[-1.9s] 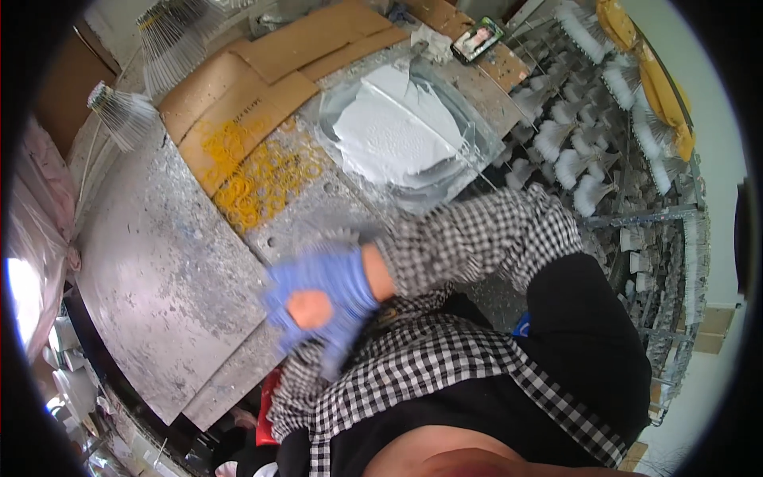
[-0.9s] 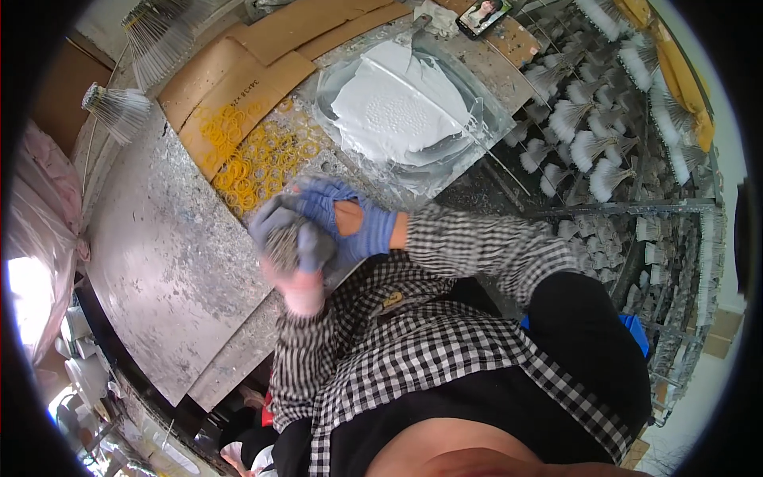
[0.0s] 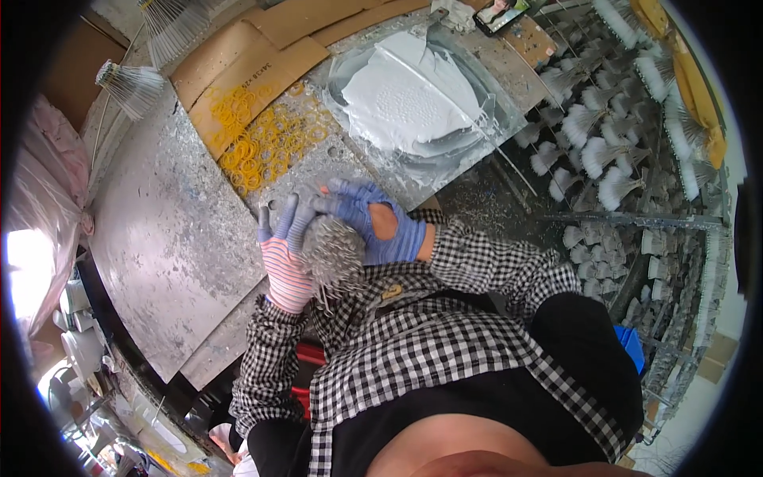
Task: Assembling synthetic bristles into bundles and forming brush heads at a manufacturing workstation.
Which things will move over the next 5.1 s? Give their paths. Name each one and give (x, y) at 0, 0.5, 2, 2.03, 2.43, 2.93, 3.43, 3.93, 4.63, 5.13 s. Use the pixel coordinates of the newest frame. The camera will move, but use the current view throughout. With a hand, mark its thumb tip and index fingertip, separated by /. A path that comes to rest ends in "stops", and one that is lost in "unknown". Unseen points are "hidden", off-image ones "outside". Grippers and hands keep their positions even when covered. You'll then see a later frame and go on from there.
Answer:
bundle of grey-white bristles: (333, 253) (339, 253) (344, 252) (348, 251) (354, 258) (360, 262) (368, 287) (312, 220) (322, 251) (312, 249)
left hand: (345, 251)/(320, 209) (365, 282)/(350, 242) (369, 290)/(373, 273) (374, 284)/(379, 267) (363, 277)/(382, 267) (393, 307)/(380, 267) (401, 312)/(376, 229) (343, 211)/(299, 171) (321, 319)/(293, 183) (352, 232)/(322, 208)
right hand: (341, 252)/(317, 196) (364, 297)/(336, 244) (363, 297)/(359, 267) (363, 297)/(359, 258) (364, 311)/(356, 267) (371, 311)/(358, 286) (383, 319)/(348, 284) (322, 241)/(313, 179) (349, 295)/(327, 261) (326, 267)/(292, 204)

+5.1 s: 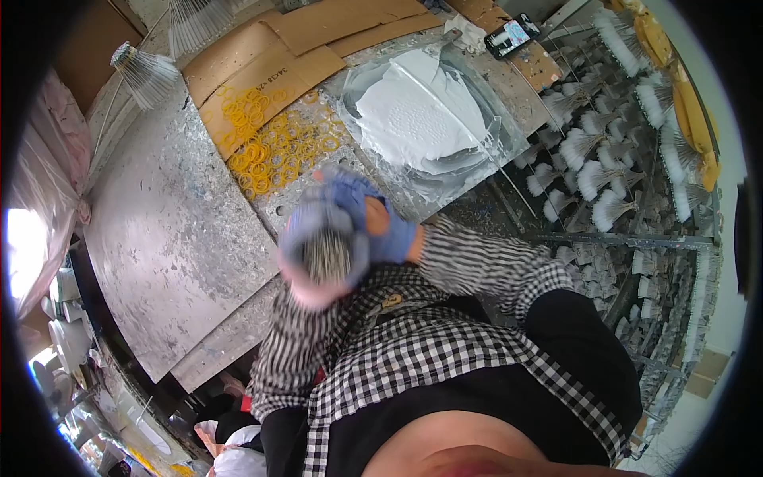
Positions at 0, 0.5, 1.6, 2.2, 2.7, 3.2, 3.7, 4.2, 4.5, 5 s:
bundle of grey-white bristles: (327, 254) (312, 240) (383, 290) (332, 206) hidden hidden (321, 243) (364, 289) (337, 219) (340, 216)
left hand: (367, 241)/(347, 214) (350, 236)/(326, 209) (417, 309)/(413, 263) (352, 197)/(331, 183) (361, 214)/(340, 196) (346, 206)/(328, 187) (358, 244)/(333, 222) (404, 301)/(391, 257) (349, 215)/(329, 199) (354, 205)/(342, 199)
right hand: (336, 273)/(308, 209) (330, 274)/(318, 184) (392, 317)/(346, 273) (326, 226)/(322, 176) (275, 290)/(249, 250) (288, 281)/(257, 221) (353, 305)/(319, 223) (352, 315)/(317, 254) (341, 245)/(313, 198) (339, 222)/(331, 177)

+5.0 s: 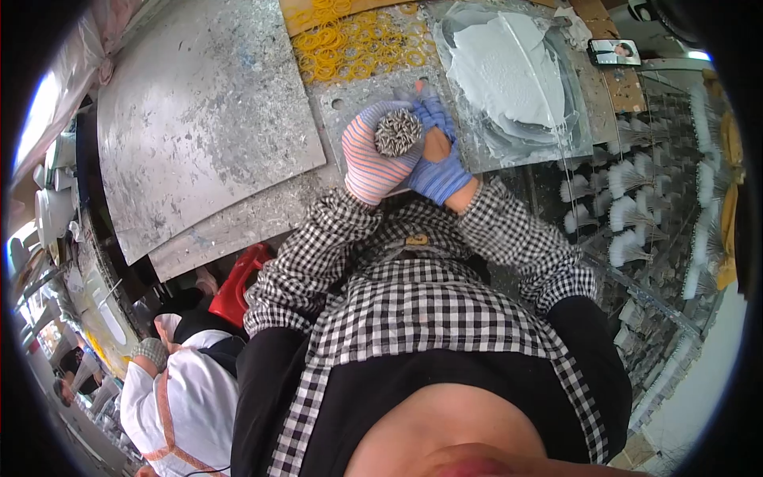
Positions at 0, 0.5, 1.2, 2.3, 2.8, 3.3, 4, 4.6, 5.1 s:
bundle of grey-white bristles: (398, 132) (401, 150) (406, 181) (323, 119) (368, 128) (378, 143) (443, 227) (430, 187) (413, 141)
left hand: (419, 126)/(410, 115) (424, 141)/(412, 116) (427, 170)/(417, 150) (353, 112)/(348, 108) (389, 130)/(383, 120) (415, 156)/(409, 144) (437, 233)/(433, 207) (442, 165)/(438, 132) (432, 164)/(422, 87)
right hand: (391, 139)/(403, 90) (317, 219)/(279, 170) (340, 27)/(341, 20) (403, 146)/(400, 128) (418, 142)/(417, 131) (461, 135)/(444, 91) (406, 123)/(411, 122) (347, 165)/(352, 138) (445, 159)/(453, 83)

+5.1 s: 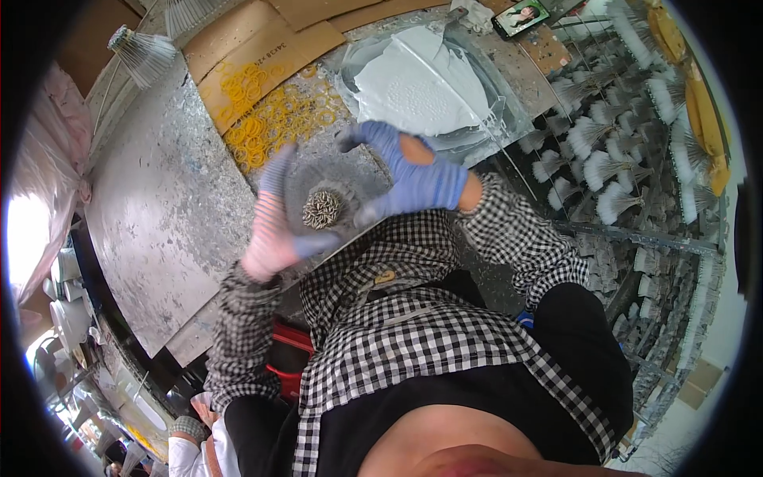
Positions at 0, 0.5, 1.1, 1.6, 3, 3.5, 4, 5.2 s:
bundle of grey-white bristles: (323, 207) (346, 181) (369, 155) hidden hidden hidden hidden (323, 161)
left hand: (345, 220)/(315, 156) (360, 171)/(349, 157) (389, 159)/(374, 138) (491, 53)/(473, 44) (470, 64)/(448, 61) (476, 68)/(458, 64) (487, 69)/(462, 61) (315, 166)/(339, 155)
right hand: (361, 209)/(344, 139) (303, 227)/(289, 198) (312, 210)/(300, 181) (400, 94)/(408, 66) (392, 88)/(393, 59) (404, 96)/(400, 71) (401, 91)/(405, 75) (353, 197)/(319, 218)

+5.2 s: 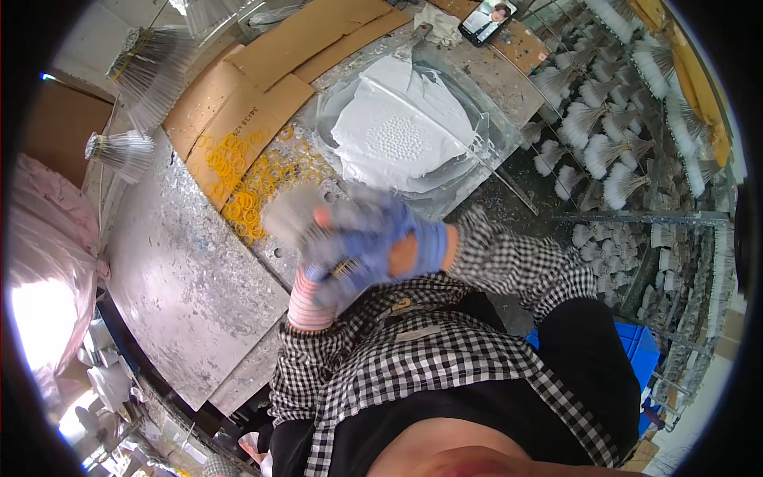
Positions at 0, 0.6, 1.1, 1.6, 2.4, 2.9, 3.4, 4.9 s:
bundle of grey-white bristles: (312, 233) (339, 261) (366, 246) (373, 244) (350, 232) (332, 253) (346, 253) (352, 177)
yellow rubber band: (343, 267) hidden hidden hidden hidden (305, 213) (318, 217) (337, 149)
left hand: (305, 243)/(328, 217) (359, 256)/(348, 236) (389, 261)/(383, 234) (397, 265)/(389, 242) (353, 258)/(327, 226) (302, 216)/(327, 209) (330, 223)/(351, 214) (358, 177)/(352, 142)
right hand: (345, 263)/(314, 298) (396, 294)/(390, 281) (387, 286)/(391, 233) (387, 291)/(391, 233) (410, 274)/(414, 245) (416, 194)/(412, 182) (343, 246)/(348, 220) (378, 210)/(377, 179)

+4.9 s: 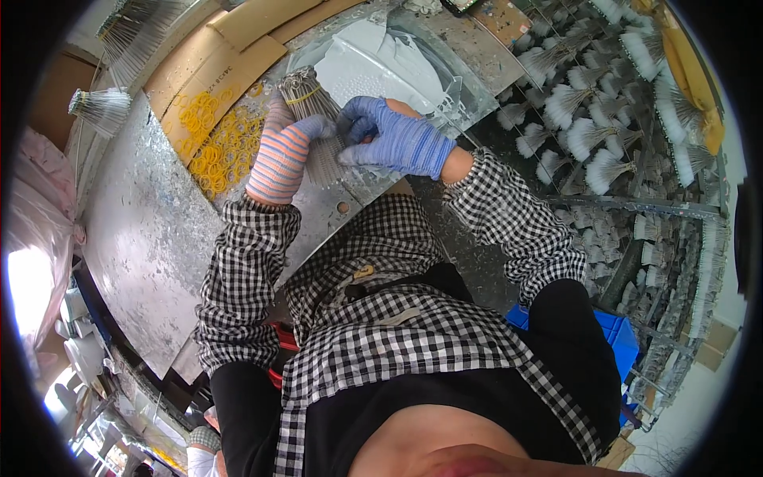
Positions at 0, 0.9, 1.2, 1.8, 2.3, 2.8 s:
bundle of grey-white bristles: (317, 125) (331, 96) (387, 64) (391, 82) (369, 64) (318, 135)
yellow rubber band: (303, 95) (315, 61) (326, 65) (344, 71) (357, 77) hidden
left hand: (323, 122)/(320, 91) (352, 79)/(336, 48) (382, 80)/(387, 42) (378, 89)/(396, 63) (376, 77)/(377, 46) (271, 117)/(310, 103)
right hand: (343, 159)/(344, 130) (358, 116)/(357, 86) (368, 98)/(376, 82) (372, 100)/(385, 86) (371, 96)/(379, 84) (394, 41)/(385, 32)

